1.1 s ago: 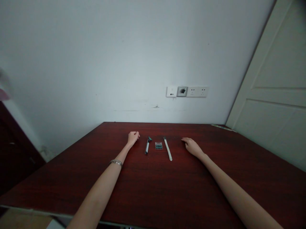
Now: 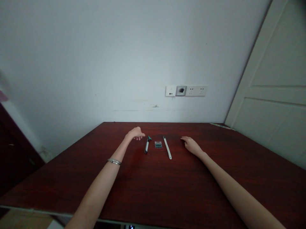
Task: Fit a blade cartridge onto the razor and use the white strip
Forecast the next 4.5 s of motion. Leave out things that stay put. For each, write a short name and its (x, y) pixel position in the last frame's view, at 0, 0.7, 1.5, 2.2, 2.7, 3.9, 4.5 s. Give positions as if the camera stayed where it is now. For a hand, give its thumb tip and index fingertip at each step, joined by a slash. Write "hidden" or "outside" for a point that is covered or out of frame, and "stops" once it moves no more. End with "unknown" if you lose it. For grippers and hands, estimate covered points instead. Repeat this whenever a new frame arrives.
gray and black razor handle: (147, 146) (147, 146) (150, 140) (161, 141) (167, 140) (165, 150) (165, 151)
dark blade cartridge: (150, 138) (149, 138) (154, 131) (165, 129) (165, 128) (159, 139) (159, 139)
left hand: (145, 136)/(142, 139) (150, 146)/(145, 146) (151, 139)/(148, 142) (164, 139)/(160, 143) (164, 144)/(159, 148) (157, 130)/(166, 133) (157, 131)/(167, 134)
right hand: (186, 142)/(181, 139) (185, 142)/(180, 139) (185, 141)/(180, 138) (165, 137)/(162, 137) (167, 135)/(165, 137) (161, 139)/(161, 148) (161, 140)/(162, 149)

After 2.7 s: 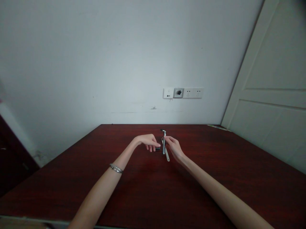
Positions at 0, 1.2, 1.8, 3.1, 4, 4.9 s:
gray and black razor handle: (164, 142) (163, 153) stops
dark blade cartridge: (163, 130) (157, 142) stops
left hand: (162, 146)/(157, 150) (154, 133)/(164, 135) (155, 133)/(165, 136) (154, 135)/(163, 135) (153, 135)/(159, 135) (155, 134)/(160, 135)
right hand: (165, 137)/(163, 139) (159, 142)/(159, 150) (159, 143)/(160, 151) (158, 143)/(159, 151) (157, 144)/(158, 152) (159, 142)/(159, 151)

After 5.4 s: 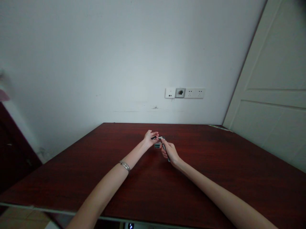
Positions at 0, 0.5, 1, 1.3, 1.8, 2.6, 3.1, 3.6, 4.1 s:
gray and black razor handle: (165, 149) (165, 149) (166, 149) (166, 149) (168, 146) (166, 141) (161, 138) stops
dark blade cartridge: (154, 137) hidden hidden hidden (147, 142) (147, 142) hidden hidden hidden
left hand: (152, 131)/(157, 132) (147, 129)/(150, 136) (149, 129)/(151, 136) (149, 128)/(151, 135) (150, 127)/(152, 128) (164, 146)/(166, 143) (164, 140)/(164, 138) stops
right hand: (162, 139)/(161, 147) (163, 138)/(162, 147) (163, 138)/(162, 146) (163, 138)/(162, 147) (167, 136)/(161, 141) (165, 136)/(165, 137) (168, 135)/(165, 135) (165, 149)/(167, 146) (168, 149)/(167, 146)

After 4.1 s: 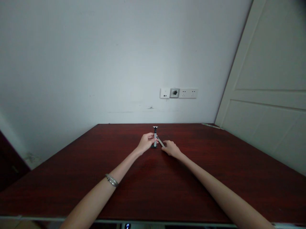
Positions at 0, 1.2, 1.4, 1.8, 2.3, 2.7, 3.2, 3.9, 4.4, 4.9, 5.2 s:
white strip-shaped brush: (162, 144) (169, 127) (162, 130) (163, 129) (162, 130) (164, 128) (163, 129) (165, 129) (166, 129) (166, 129) (163, 129)
left hand: (158, 139)/(158, 137) (153, 140)/(153, 138) stops
right hand: (163, 148)/(162, 146) (179, 131)/(171, 125) (174, 132)/(166, 127) stops

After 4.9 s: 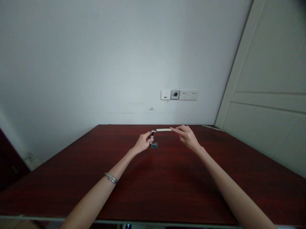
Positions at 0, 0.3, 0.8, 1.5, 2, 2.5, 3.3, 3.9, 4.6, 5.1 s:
gray and black razor handle: (152, 137) (154, 138) (153, 138) (154, 138) (154, 139) (157, 140) stops
left hand: (152, 140)/(154, 138) (154, 140)/(155, 138) (154, 140)/(156, 137) (154, 141)/(156, 138) (154, 140)/(156, 138) (159, 142)/(158, 141) stops
right hand: (179, 132)/(170, 128) (177, 133)/(168, 128) (178, 133)/(169, 129) (177, 133)/(169, 128) (176, 134)/(168, 129) (174, 133)/(170, 128) (173, 134)/(167, 130) (174, 134)/(169, 129) stops

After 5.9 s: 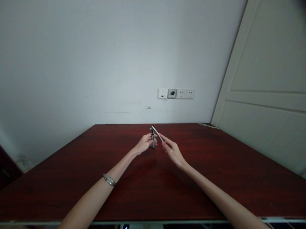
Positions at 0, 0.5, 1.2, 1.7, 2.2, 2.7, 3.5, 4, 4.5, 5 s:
gray and black razor handle: (153, 139) (154, 139) (153, 139) (148, 136) (148, 137) (148, 137) (150, 137) stops
white strip-shaped brush: (160, 137) (158, 137) (161, 135) (161, 127) (160, 133) (163, 132) (157, 136) (156, 143) (157, 142) (160, 135)
left hand: (156, 141)/(157, 137) (156, 141)/(157, 138) (156, 141)/(156, 138) (151, 138)/(149, 137) (150, 139)/(147, 138) (149, 139)/(148, 137) (152, 139)/(152, 136) stops
right hand: (163, 142)/(160, 135) (163, 143)/(159, 135) (164, 144)/(160, 135) (165, 135)/(161, 128) (163, 139)/(160, 132) (167, 137)/(164, 131) (158, 141)/(157, 145) (157, 144)/(156, 148) (157, 144)/(156, 148) (159, 142)/(157, 146)

